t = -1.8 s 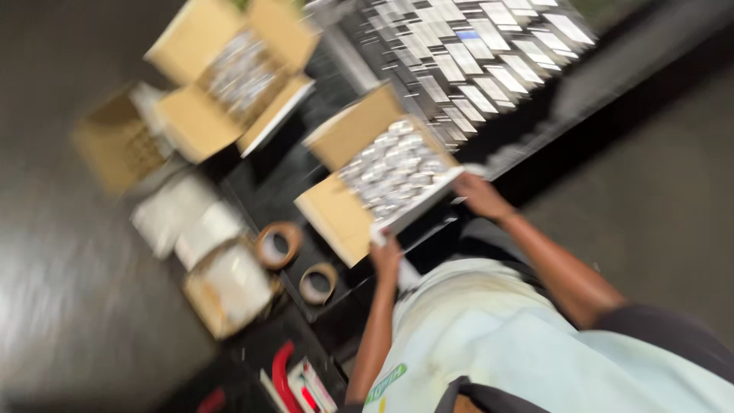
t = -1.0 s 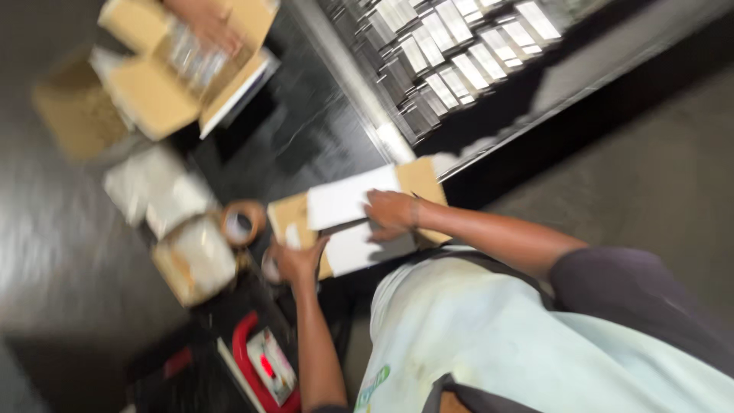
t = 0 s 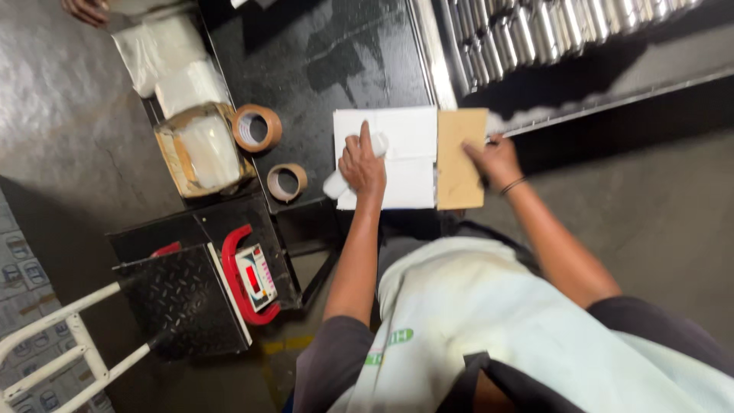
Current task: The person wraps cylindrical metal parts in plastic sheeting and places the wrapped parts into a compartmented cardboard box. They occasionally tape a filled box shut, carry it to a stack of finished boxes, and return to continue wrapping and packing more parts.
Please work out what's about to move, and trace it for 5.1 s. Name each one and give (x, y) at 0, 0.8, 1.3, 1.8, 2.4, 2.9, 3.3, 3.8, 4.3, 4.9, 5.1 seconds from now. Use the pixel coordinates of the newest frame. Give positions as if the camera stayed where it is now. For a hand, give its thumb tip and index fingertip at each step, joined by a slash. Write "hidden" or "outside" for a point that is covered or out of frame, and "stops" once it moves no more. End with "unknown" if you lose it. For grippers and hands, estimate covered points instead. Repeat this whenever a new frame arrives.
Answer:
white cardboard box with dividers: (388, 158) (401, 134) (380, 140) (375, 137) (371, 141) (379, 138) (368, 138) (380, 142) (380, 130) (378, 135) (382, 140)
thin brown tape roll: (287, 181) (287, 181) (400, 133) (379, 131) (376, 139) (371, 127) (372, 122) (379, 126) (371, 116) (391, 192) (397, 216)
folded bundle of plastic bags: (353, 168) (359, 184) (345, 181) (337, 170) (335, 168) (343, 168) (341, 168) (349, 166) (345, 156) (373, 217) (383, 226)
left hand: (374, 148)/(360, 120) (416, 171)/(414, 145) (408, 165)/(393, 152) (390, 150)/(382, 142) (396, 151)/(375, 141) (397, 144)/(363, 136) (392, 142)/(357, 136) (404, 138)/(369, 130) (401, 136)/(365, 123) (388, 198)/(387, 195) (393, 222)/(391, 221)
right hand: (462, 146)/(470, 140) (316, 164)/(298, 149) (403, 153)/(400, 130) (371, 146)/(373, 135) (355, 98)/(358, 99) (361, 70)/(358, 44) (374, 88)/(375, 80) (344, 92)/(369, 89) (321, 104)/(351, 106) (342, 84)/(364, 81) (350, 85)/(362, 82)

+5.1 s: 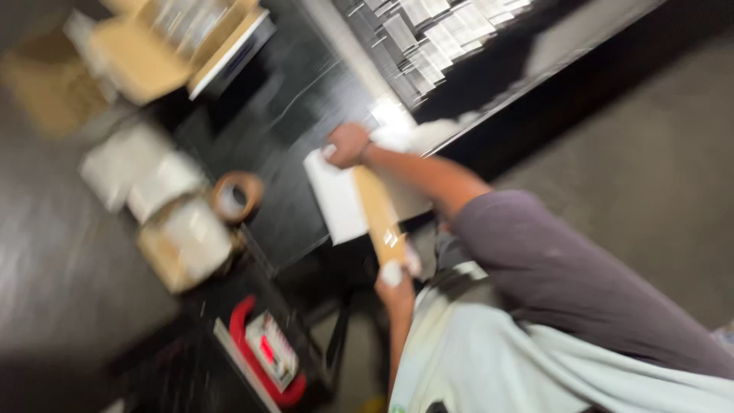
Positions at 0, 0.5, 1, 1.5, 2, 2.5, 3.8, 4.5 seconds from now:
white cardboard box with dividers: (365, 189) (368, 183) (361, 171) (361, 171) (361, 171) (359, 161) (192, 362) (167, 366)
thin brown tape roll: (401, 258) (378, 240) (382, 221) (386, 235) (356, 251) (269, 222) stops
folded bundle of plastic bags: (392, 273) (388, 255) (385, 237) (342, 271) (324, 302) (348, 248) (285, 377) (215, 402)
left hand: (400, 265)/(397, 266) (393, 218)/(378, 221) (396, 215)/(390, 220) (352, 249)/(346, 248) (330, 270)/(326, 275) (338, 214)/(343, 222) (271, 373)/(275, 378) (198, 399)/(209, 401)
right hand: (320, 152)/(329, 147) (324, 154)/(343, 146) (389, 230)/(392, 228) (367, 218)/(364, 227) (342, 261)/(344, 251) (317, 191)/(307, 175) (108, 351)/(128, 347) (120, 342)/(142, 346)

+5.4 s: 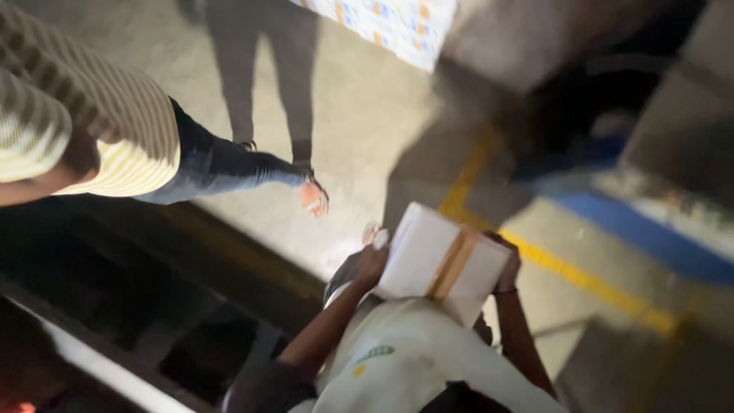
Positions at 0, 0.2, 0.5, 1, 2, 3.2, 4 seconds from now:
white cardboard box with dividers: (442, 264) (406, 194) (353, 98) outside hidden hidden hidden
folded bundle of plastic bags: (378, 241) (343, 212) (321, 152) outside (466, 286) outside outside
left hand: (391, 242)/(384, 247) (353, 198)/(357, 208) (322, 138)/(324, 135) outside (432, 288)/(439, 287) outside outside
right hand: (514, 230)/(486, 219) (445, 122)/(415, 136) (322, 11)/(312, 23) outside (350, 162)/(353, 158) outside outside

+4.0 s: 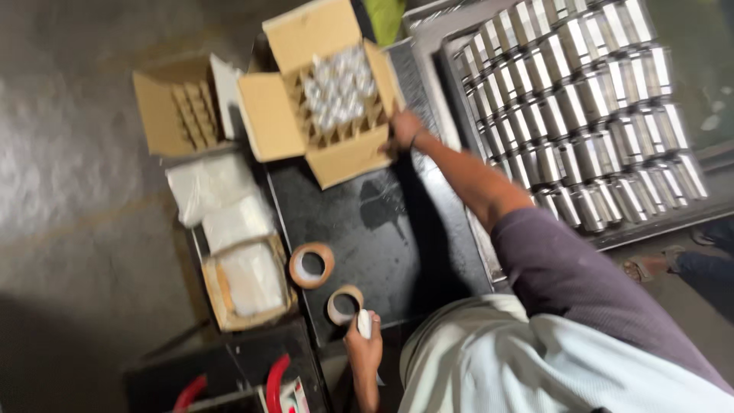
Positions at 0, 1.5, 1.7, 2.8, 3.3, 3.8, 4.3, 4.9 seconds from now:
folded bundle of plastic bags: (365, 326) (375, 289) (374, 291) (432, 265) (484, 242) (471, 259) (471, 271) (419, 299)
white cardboard box with dividers: (336, 96) (423, 240) (425, 241) (458, 246) stops
steel cylinder: hidden hidden hidden hidden hidden (562, 192) (496, 264) (449, 275)
clear plastic bag: hidden hidden hidden (465, 229) (505, 262) (496, 263) (500, 275) (449, 275)
left hand: (375, 314)/(370, 311) (401, 290)/(367, 254) (401, 291)/(367, 251) (431, 248)/(440, 241) (500, 246)/(491, 240) (484, 258)/(476, 254) (485, 257)/(488, 254) (430, 282)/(423, 268)
right hand: (375, 154)/(378, 120) (453, 279)/(454, 256) (456, 281)/(455, 261) (489, 223)/(486, 221) (522, 260)/(527, 242) (553, 206)/(579, 199) (508, 256)/(498, 245) (465, 282)/(459, 260)

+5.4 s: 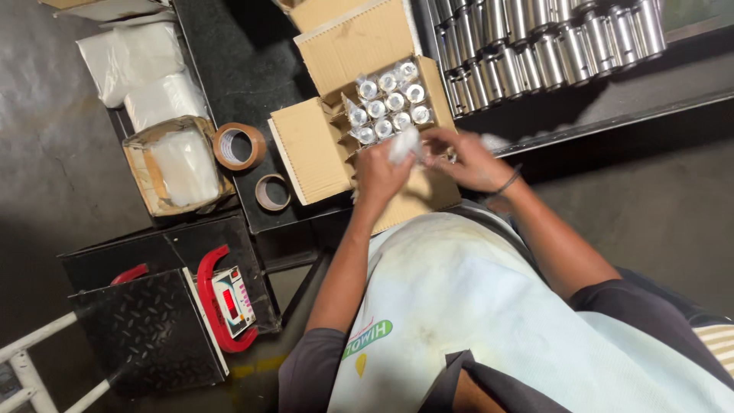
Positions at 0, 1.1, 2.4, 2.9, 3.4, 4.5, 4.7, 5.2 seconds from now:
folded bundle of plastic bags: (401, 147) (381, 160) (345, 224) (377, 186) (377, 167) (371, 144) (400, 160) (277, 155)
steel cylinder: (508, 71) (509, 75) (367, 178) hidden hidden hidden (350, 181) (350, 181)
steel cylinder: hidden hidden hidden hidden hidden (435, 136) (410, 154) (369, 170)
clear plastic bag: (424, 153) (410, 150) (369, 178) hidden hidden hidden (350, 181) (350, 181)
clear plastic bag: hidden hidden hidden (393, 154) (428, 160) (398, 125) (407, 155) (369, 170)
left hand: (408, 155)/(402, 142) (396, 157)/(389, 156) (337, 199)/(340, 195) (363, 158)/(375, 150) (404, 163)/(400, 152) (386, 141)/(382, 140) (403, 158)/(407, 153) (285, 129)/(260, 96)
right hand: (428, 165)/(425, 146) (496, 95)/(527, 74) (372, 192)/(365, 176) (389, 139)/(395, 141) (411, 175)/(403, 119) (466, 127)/(446, 140) (414, 163)/(406, 143) (375, 177)/(376, 166)

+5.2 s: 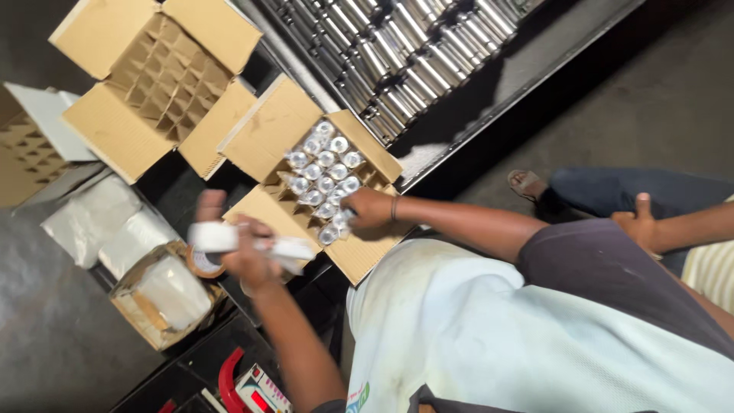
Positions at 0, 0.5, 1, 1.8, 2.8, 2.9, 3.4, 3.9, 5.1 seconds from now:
folded bundle of plastic bags: (250, 243) (330, 251) (328, 196) (321, 202) (343, 238) (346, 236) (336, 217) (312, 205) (348, 230)
steel cylinder: hidden hidden hidden (395, 41) (369, 194) (368, 195) hidden hidden (368, 193)
steel cylinder: hidden hidden hidden hidden hidden hidden hidden (385, 67) (372, 166)
clear plastic bag: hidden hidden (357, 200) (350, 181) (369, 194) (368, 195) hidden hidden (368, 193)
clear plastic bag: hidden hidden hidden hidden hidden hidden (378, 192) (346, 193) (372, 166)
left hand: (247, 219)/(215, 201) (323, 229)/(321, 216) (343, 195)/(325, 193) (336, 193)/(331, 198) (344, 218)/(342, 216) (343, 220)/(345, 212) (342, 195)/(340, 194) (327, 200)/(324, 210) (346, 215)/(349, 205)
right hand: (352, 219)/(349, 210) (348, 214)/(353, 207) (368, 193)/(361, 171) (397, 49)/(422, 54) (368, 197)/(375, 169) (374, 193)/(376, 171) (365, 181)/(369, 176) (380, 79)/(395, 58) (383, 170)/(372, 157)

